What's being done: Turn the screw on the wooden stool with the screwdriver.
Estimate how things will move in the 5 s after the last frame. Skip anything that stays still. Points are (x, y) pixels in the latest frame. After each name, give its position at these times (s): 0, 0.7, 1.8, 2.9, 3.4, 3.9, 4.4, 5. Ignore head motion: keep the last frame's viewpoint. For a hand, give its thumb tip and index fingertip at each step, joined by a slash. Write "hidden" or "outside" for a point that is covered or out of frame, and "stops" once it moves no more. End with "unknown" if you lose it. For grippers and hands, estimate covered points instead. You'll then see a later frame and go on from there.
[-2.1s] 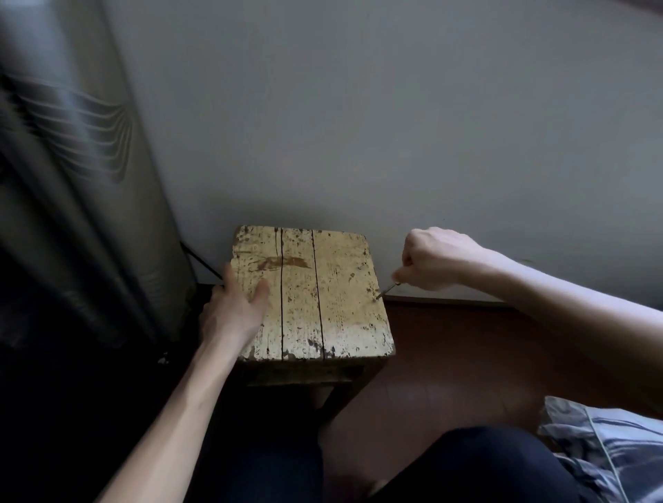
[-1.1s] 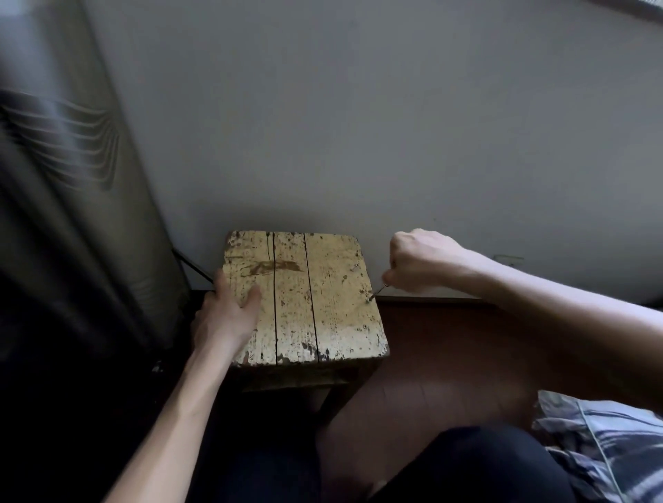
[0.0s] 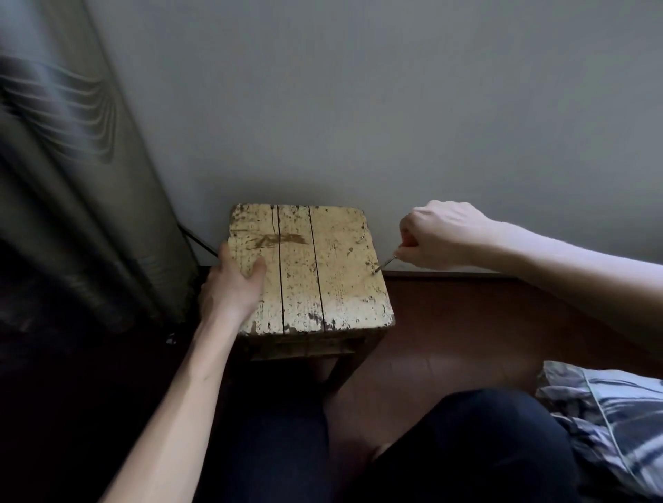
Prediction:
right hand: (399, 246)/(416, 242) (402, 245)/(423, 240) (402, 246)/(429, 253) (395, 240)/(400, 232) (392, 243)/(408, 238) (399, 239)/(407, 234) (399, 245)/(422, 243) (389, 238)/(400, 234)

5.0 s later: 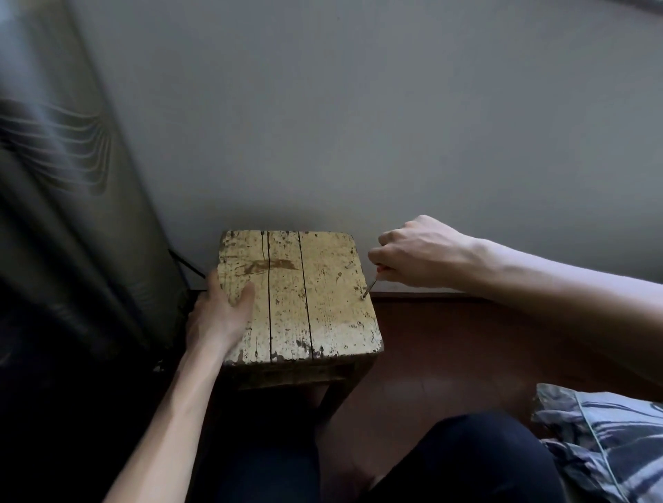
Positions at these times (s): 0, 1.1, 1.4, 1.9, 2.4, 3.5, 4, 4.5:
right hand: (374, 265)/(385, 261) (375, 271)/(391, 262) (380, 267)/(399, 263) (379, 263)/(385, 264) (385, 266)/(400, 265) (382, 261)/(388, 262) (378, 270)/(405, 265) (379, 266)/(386, 259)

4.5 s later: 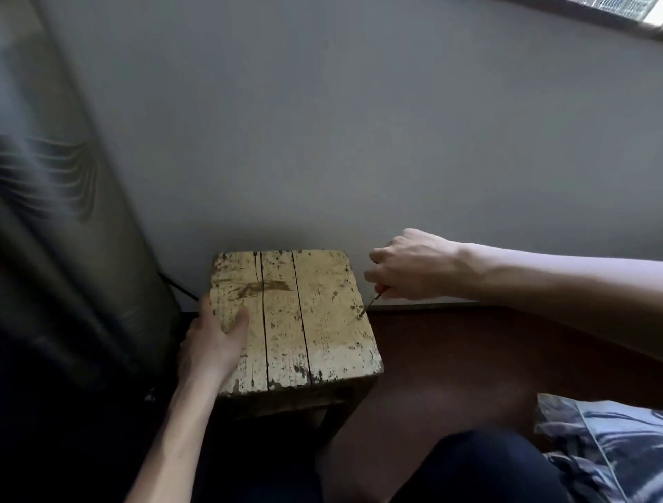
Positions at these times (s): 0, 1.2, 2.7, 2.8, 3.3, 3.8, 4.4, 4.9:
right hand: (375, 286)/(382, 278) (373, 295)/(387, 288) (383, 288)/(387, 286) (382, 288)/(392, 285) (379, 291)/(406, 284) (381, 292)/(391, 284) (376, 298)/(411, 302) (365, 294)/(382, 282)

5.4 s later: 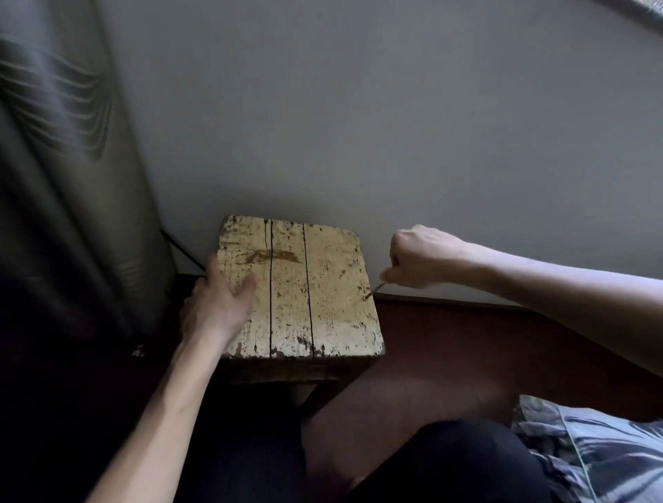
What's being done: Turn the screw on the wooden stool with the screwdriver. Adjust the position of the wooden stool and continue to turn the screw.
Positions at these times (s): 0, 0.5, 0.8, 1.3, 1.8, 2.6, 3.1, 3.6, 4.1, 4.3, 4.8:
red-handled screwdriver: (385, 282) (390, 279) (390, 279) (392, 279) (387, 280) (415, 278) (416, 261) (410, 246) (409, 247) (407, 247) (399, 244)
left hand: (252, 272)/(210, 254) (254, 269)/(213, 251) (254, 271)/(213, 253) (254, 270)/(211, 252) (253, 271)/(211, 253) (256, 270)/(215, 249) (298, 228)/(269, 206) (301, 229)/(278, 218) stops
right hand: (387, 274)/(409, 270) (383, 270)/(397, 264) (394, 267)/(419, 263) (388, 276)/(398, 271) (385, 270)/(409, 265) (418, 277)/(417, 274) (425, 246)/(419, 258) (422, 229)/(416, 240) (420, 229)/(414, 242) (418, 228)/(411, 242) (403, 228)/(402, 239)

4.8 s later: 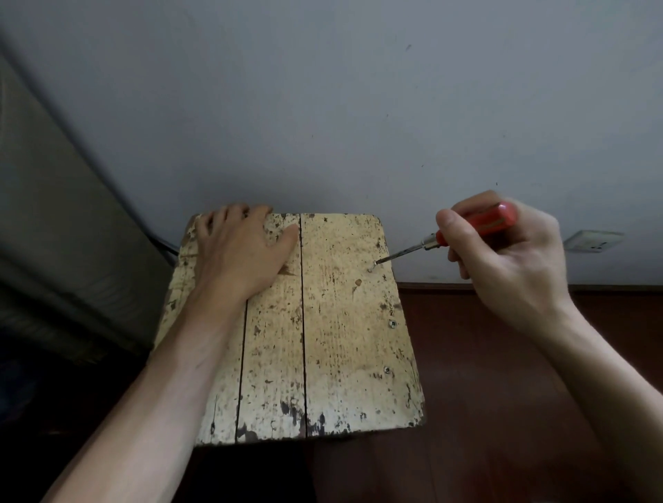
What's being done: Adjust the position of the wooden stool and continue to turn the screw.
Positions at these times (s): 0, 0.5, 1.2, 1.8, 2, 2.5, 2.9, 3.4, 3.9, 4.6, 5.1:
red-handled screwdriver: (442, 239) (420, 224) (423, 216) (420, 214) (418, 214) (415, 213) (411, 220) (412, 221) stops
left hand: (293, 223)/(269, 204) (383, 271)/(375, 265) (381, 269)/(374, 265) (381, 269)/(375, 266) stops
right hand: (447, 210)/(446, 229) (408, 199)/(421, 220) (453, 184)/(436, 149) (453, 187)/(438, 152) (442, 188)/(433, 167) (438, 192)/(432, 160) (436, 194)/(426, 174) (435, 202)/(418, 168) (442, 207)/(419, 165) (442, 217)/(412, 173) (432, 205)/(422, 185)

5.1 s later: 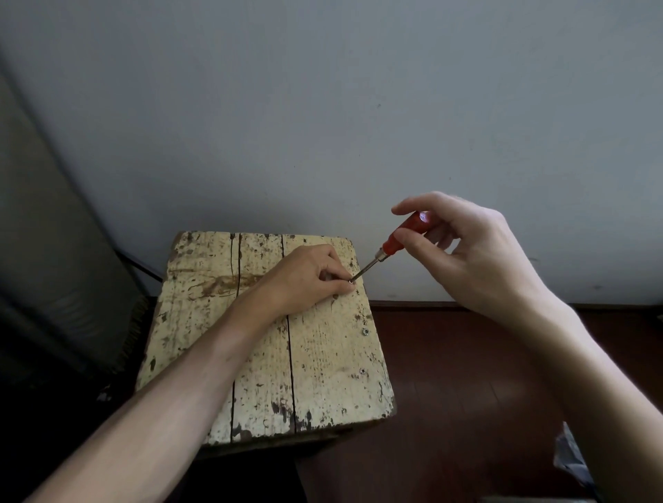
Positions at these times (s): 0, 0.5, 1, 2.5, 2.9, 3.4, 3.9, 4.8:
left hand: (356, 286)/(354, 282) (356, 286)/(354, 282) (356, 286)/(354, 282) (357, 286)/(355, 281) (303, 229)/(309, 225) (280, 230)/(270, 246) (282, 231)/(274, 242) (282, 229)/(275, 240)
right hand: (403, 234)/(395, 218) (409, 243)/(387, 209) (400, 241)/(389, 219) (400, 236)/(403, 223) (408, 243)/(390, 216) (398, 239)/(406, 230) (394, 251)/(387, 240) (396, 259)/(402, 246)

